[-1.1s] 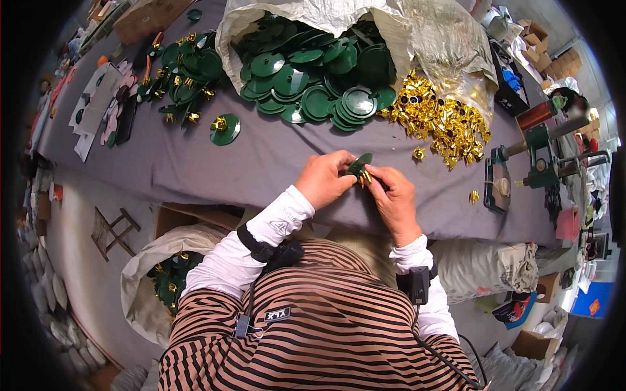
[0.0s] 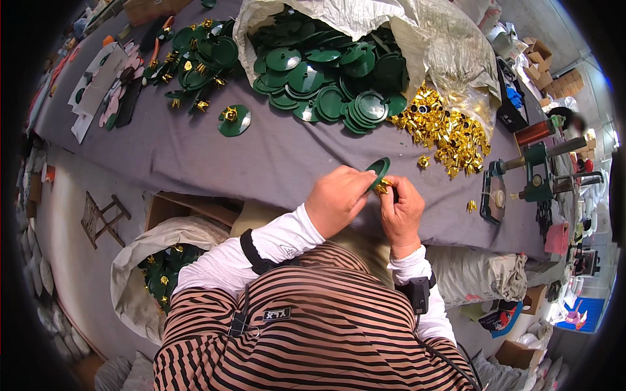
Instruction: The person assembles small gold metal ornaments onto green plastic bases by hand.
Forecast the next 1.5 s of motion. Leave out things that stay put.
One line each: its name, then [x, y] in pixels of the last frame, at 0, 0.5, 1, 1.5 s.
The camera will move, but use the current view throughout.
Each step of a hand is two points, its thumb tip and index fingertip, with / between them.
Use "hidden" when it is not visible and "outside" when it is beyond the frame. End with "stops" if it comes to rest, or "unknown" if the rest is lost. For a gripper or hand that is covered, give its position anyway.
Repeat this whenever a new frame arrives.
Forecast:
green plastic disc base: [378, 172] [331, 158] hidden hidden
small gold ornament: [382, 186] [339, 170] hidden hidden
handful of gold ornaments: hidden [364, 201] [402, 187] [385, 189]
left hand: [363, 191]/[373, 176] [325, 171]/[324, 157] [282, 90]/[279, 75] [283, 93]/[294, 72]
right hand: [385, 185]/[384, 183] [365, 180]/[360, 178] [408, 177]/[401, 167] [387, 181]/[384, 172]

